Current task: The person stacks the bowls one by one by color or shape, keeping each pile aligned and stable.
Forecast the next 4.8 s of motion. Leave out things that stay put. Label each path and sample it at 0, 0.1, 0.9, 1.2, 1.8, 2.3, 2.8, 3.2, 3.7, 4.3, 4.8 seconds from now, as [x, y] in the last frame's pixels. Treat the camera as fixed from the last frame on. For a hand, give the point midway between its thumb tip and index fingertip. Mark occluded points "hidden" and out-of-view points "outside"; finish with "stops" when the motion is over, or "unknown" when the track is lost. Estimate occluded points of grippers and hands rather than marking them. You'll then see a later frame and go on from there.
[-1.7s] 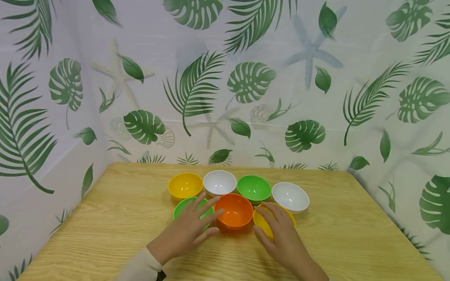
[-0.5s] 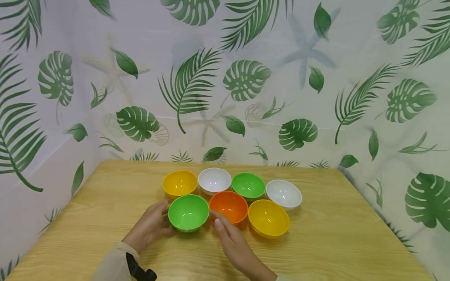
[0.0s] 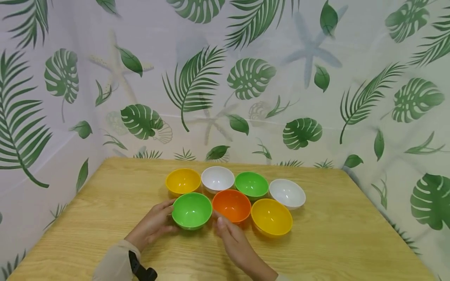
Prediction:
green plastic bowl: [192, 211] [192, 211] [190, 208] [191, 208] [202, 209] [213, 209] [221, 216] [227, 221] [235, 226] [235, 237] [233, 246]
left hand: [188, 197] [187, 197] [186, 195] [187, 195] [196, 196] [207, 202] [213, 207] [221, 212] [227, 216] [227, 225] [228, 237]
right hand: [224, 207] [224, 206] [220, 205] [218, 207] [222, 207] [233, 207] [242, 213] [246, 217] [253, 221] [254, 231] [253, 238]

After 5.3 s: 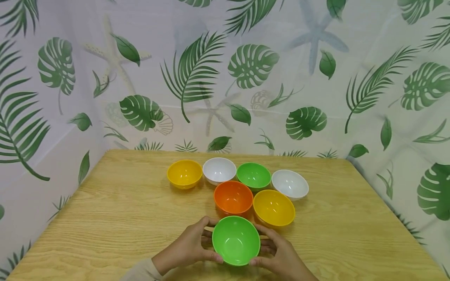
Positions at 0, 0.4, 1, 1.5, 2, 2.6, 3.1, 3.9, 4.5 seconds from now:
left hand: [229, 233] [230, 230] [230, 230] [222, 203] [225, 161] [232, 157] [233, 165] [235, 171] [236, 173]
right hand: [256, 233] [255, 232] [256, 230] [263, 218] [273, 196] [279, 160] [273, 159] [265, 166] [268, 167]

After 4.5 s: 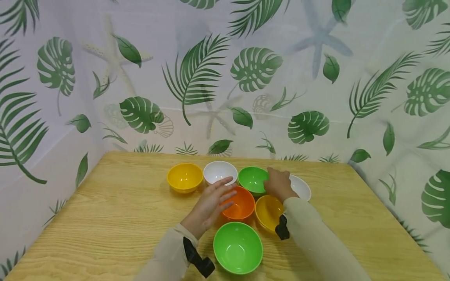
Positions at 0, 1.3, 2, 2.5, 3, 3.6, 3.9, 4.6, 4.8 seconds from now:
green plastic bowl: [254, 180] [254, 181] [255, 181] [256, 181] [259, 176] [261, 170] [262, 170] [261, 172] [258, 175]
right hand: [270, 172] [268, 175] [271, 175] [275, 171] [281, 170] [279, 164] [277, 163] stops

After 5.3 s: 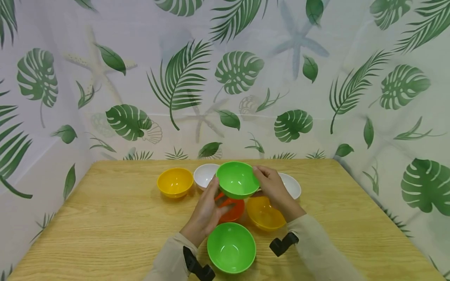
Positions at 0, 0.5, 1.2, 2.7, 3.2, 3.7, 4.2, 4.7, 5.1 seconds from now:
green plastic bowl: [238, 180] [232, 181] [232, 182] [238, 201] [239, 218] [237, 233] [234, 242] [232, 246] [232, 245]
left hand: [228, 171] [223, 172] [223, 171] [230, 192] [233, 206] [230, 222] [227, 230] [227, 236] [225, 235]
right hand: [255, 166] [254, 166] [247, 177] [254, 197] [256, 211] [253, 225] [249, 234] stops

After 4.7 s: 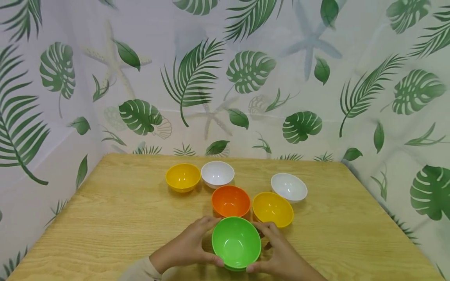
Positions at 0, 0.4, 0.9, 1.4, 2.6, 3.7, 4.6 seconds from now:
left hand: [232, 232] [231, 231] [232, 230] [230, 227] [218, 182] [224, 191] [224, 185]
right hand: [252, 234] [252, 234] [253, 234] [256, 231] [267, 183] [266, 188] [262, 185]

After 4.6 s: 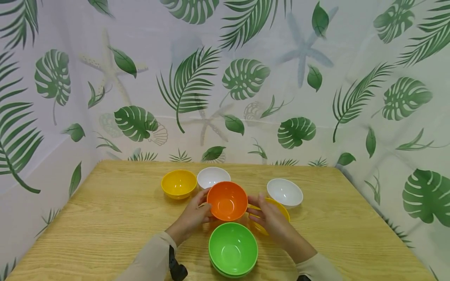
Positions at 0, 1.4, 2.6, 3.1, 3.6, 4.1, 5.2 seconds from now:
orange plastic bowl: [227, 201] [242, 193] [240, 219] [238, 233] [236, 241] [234, 247] [234, 247]
left hand: [220, 191] [231, 188] [233, 207] [233, 220] [231, 229] [229, 235] [229, 234]
right hand: [258, 190] [262, 194] [258, 214] [256, 227] [253, 232] [253, 237] [254, 232]

